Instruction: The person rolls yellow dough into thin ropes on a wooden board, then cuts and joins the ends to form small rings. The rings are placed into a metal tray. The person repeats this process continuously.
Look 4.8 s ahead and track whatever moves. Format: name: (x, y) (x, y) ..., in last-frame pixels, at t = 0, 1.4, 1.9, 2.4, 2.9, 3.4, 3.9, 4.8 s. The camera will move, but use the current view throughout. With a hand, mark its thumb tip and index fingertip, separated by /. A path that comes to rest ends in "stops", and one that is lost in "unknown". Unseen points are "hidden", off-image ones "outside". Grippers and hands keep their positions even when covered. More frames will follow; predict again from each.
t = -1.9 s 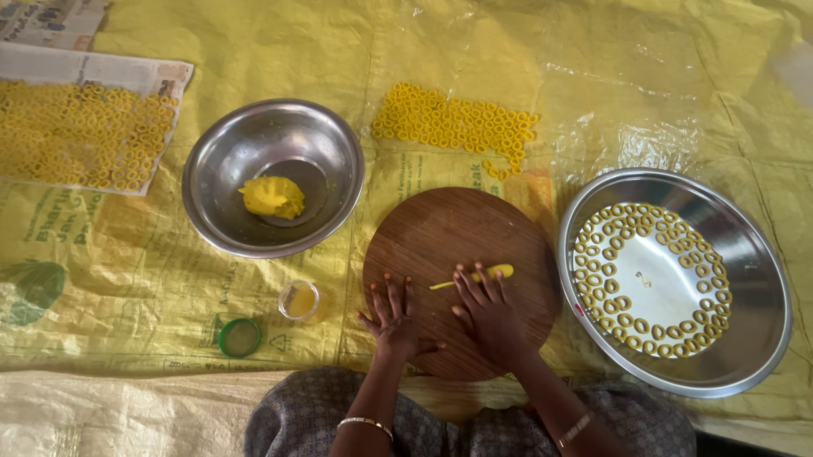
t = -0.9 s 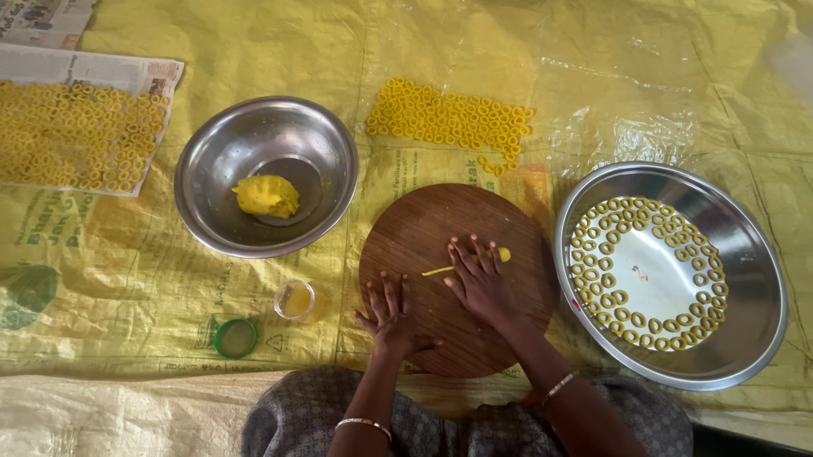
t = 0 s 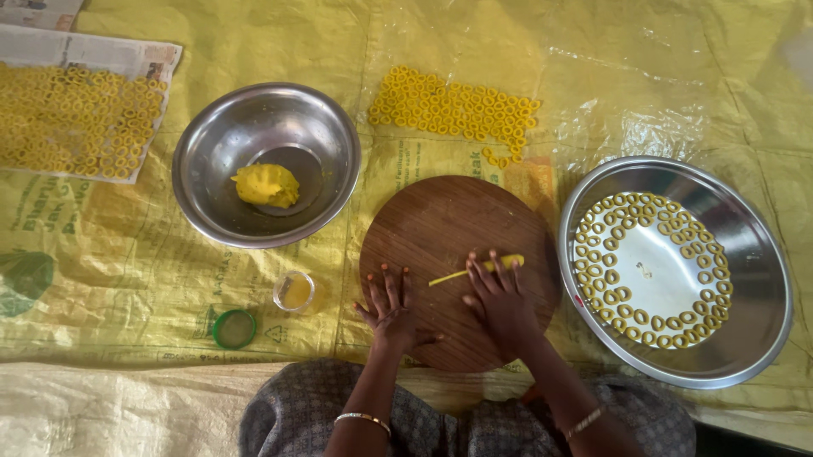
yellow dough rope: (483, 269) (482, 263) (486, 263) (490, 263) (496, 263) (500, 268) (501, 272) (495, 259)
right hand: (466, 301)/(471, 265) (463, 276)/(471, 240) (471, 280)/(480, 241) (476, 278)/(488, 240) (482, 287)/(494, 247) (493, 305)/(503, 262) (496, 315)/(507, 270) (509, 255)/(512, 224)

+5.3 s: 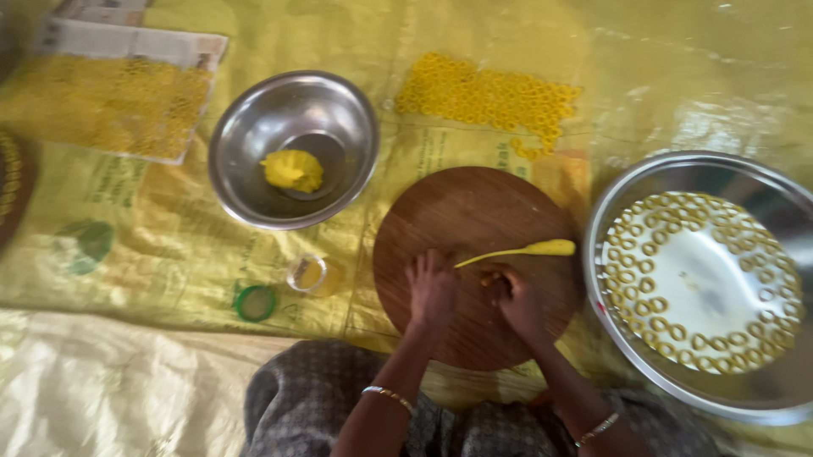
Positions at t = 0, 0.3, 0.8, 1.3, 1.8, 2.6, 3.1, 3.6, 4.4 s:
yellow dough rope: (521, 250) (526, 268) (505, 257) (503, 258) (506, 258) stops
small yellow dough ring: hidden hidden (451, 274) (454, 275) (454, 270) (453, 273) (444, 271) (434, 269) (453, 275)
left hand: (446, 285)/(454, 254) (458, 286)/(457, 274) (443, 261)/(443, 259) (444, 260)/(445, 263) (450, 257)/(451, 262) (454, 267)/(452, 264) (452, 280)/(448, 260) (430, 266)/(434, 259) (450, 265)/(449, 257)
right hand: (497, 286)/(490, 278) (496, 291)/(484, 284) (455, 289)/(459, 276) (467, 278)/(457, 271) (465, 271)/(463, 267) (472, 271)/(467, 260) (461, 280)/(460, 268) (457, 275)/(455, 262) (462, 269)/(458, 265)

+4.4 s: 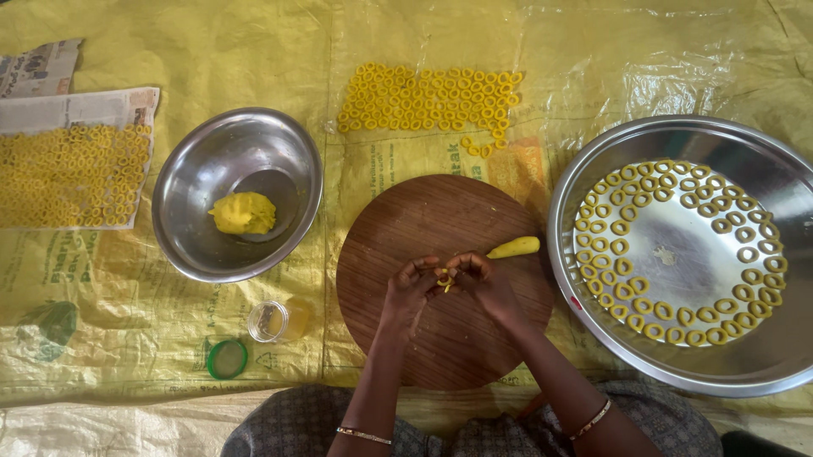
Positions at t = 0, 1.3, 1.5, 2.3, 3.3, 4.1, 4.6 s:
yellow dough rope: (504, 250) (500, 249) (500, 249) (503, 246) (512, 245) (523, 244) (519, 243)
small yellow dough ring: (445, 281) (407, 275) stops
small yellow dough ring: hidden hidden hidden (478, 265) hidden hidden (459, 266)
left hand: (438, 271)/(437, 262) (404, 267)/(413, 256) (459, 278)/(454, 254) (465, 254)/(463, 250) (477, 256)/(478, 251) (456, 274)/(460, 255) (454, 257)/(457, 256)
right hand: (453, 272)/(449, 268) (491, 265)/(487, 263) (484, 284)/(481, 280) (486, 275)/(484, 266) (484, 265)/(485, 258) (492, 271)/(479, 253) (463, 268)/(461, 261)

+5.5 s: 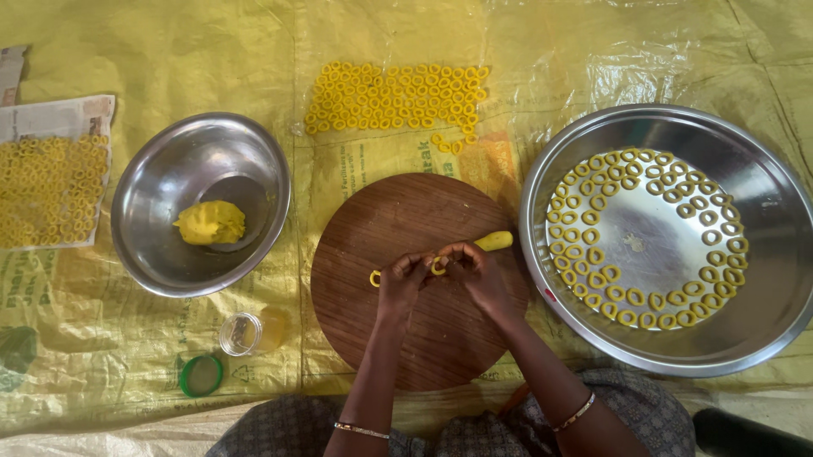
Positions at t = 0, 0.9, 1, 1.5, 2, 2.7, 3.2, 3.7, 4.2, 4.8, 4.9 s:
yellow dough rope: (492, 241) (492, 241) (492, 241) (492, 241) (492, 241) (473, 252) (479, 252) (477, 255) (506, 245) stops
small yellow dough ring: (438, 265) (441, 260) (442, 259) (443, 262) (440, 260) (411, 258) (377, 251) (411, 248) (491, 249) (695, 247) (698, 257)
left hand: (430, 257)/(433, 253) (429, 254)/(433, 248) (431, 255)/(434, 249) (431, 254)/(434, 252) (432, 255)/(433, 247) (406, 255)/(404, 246) (373, 251)/(373, 241) (414, 261)/(407, 271) (482, 255)/(476, 240) (621, 332)/(587, 306) (623, 337)/(591, 310)
right hand: (445, 265)/(442, 256) (454, 251)/(446, 251) (452, 253)/(445, 252) (448, 255)/(443, 256) (451, 257)/(442, 255) (501, 262)/(474, 237) (500, 262)/(478, 241) (476, 259)/(469, 229) (490, 256)/(485, 247) (682, 248)/(686, 238) (684, 256)/(686, 249)

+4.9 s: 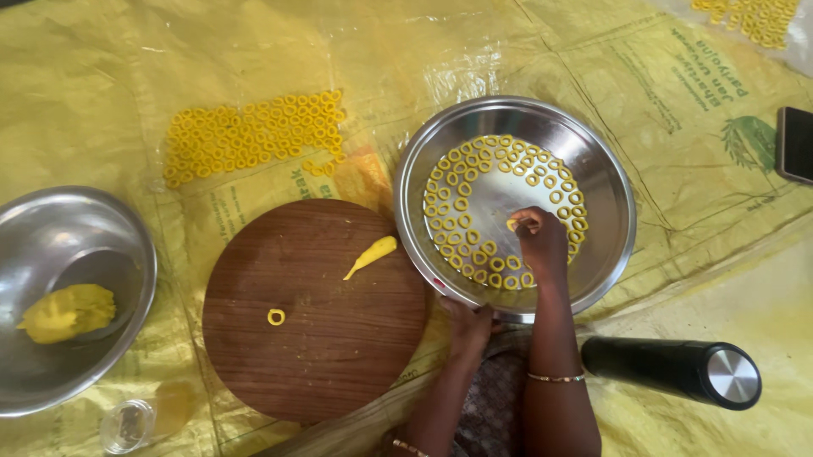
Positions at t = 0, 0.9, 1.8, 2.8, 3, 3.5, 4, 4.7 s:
small yellow dough ring: (276, 316) (276, 316) (280, 313) (384, 261) (397, 256) (509, 245) stops
small yellow dough ring: (512, 223) (493, 234) (483, 241) stops
left hand: (490, 305)/(462, 289) (453, 282)/(425, 265) (258, 317)/(255, 309) (370, 270)/(370, 265) (388, 261)/(386, 255) (426, 299)/(421, 290) (426, 301)/(422, 292) (439, 332)/(434, 312)
right hand: (513, 222)/(513, 216) (497, 232)/(494, 230) (497, 231)/(493, 219) (389, 266)/(380, 258) (401, 257)/(394, 259) (507, 242)/(513, 240) (517, 246)/(515, 243) (519, 244)/(515, 243)

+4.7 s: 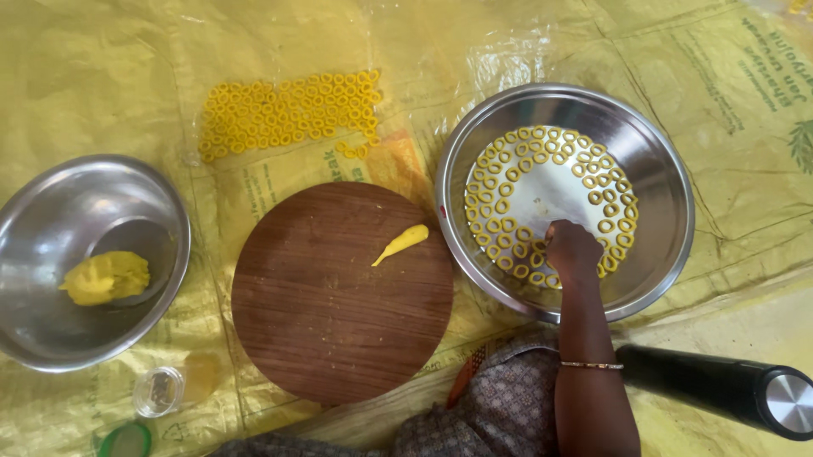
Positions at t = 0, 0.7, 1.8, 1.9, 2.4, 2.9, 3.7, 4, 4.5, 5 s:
yellow dough rope: (403, 241) (403, 241) (389, 243) (388, 243) (347, 271) (338, 254) (361, 277) (341, 254) (348, 252) (361, 263)
small yellow dough ring: (540, 244) (540, 240) (521, 249) stops
left hand: (482, 314)/(478, 294) (475, 325)/(454, 290) (299, 390)/(254, 324) (306, 380)/(262, 323) (304, 349)/(280, 304) (307, 352)/(288, 314) (302, 346)/(280, 303) (300, 347)/(279, 305) (307, 347)/(285, 308) (309, 346)/(290, 305)
right hand: (554, 239)/(550, 237) (555, 219)/(554, 217) (395, 256)/(381, 239) (395, 260)/(381, 241) (322, 325)/(301, 291) (292, 296)/(279, 256) (330, 350)/(314, 309) (297, 299)/(286, 259) (307, 304)/(300, 259) (325, 324)/(316, 280)

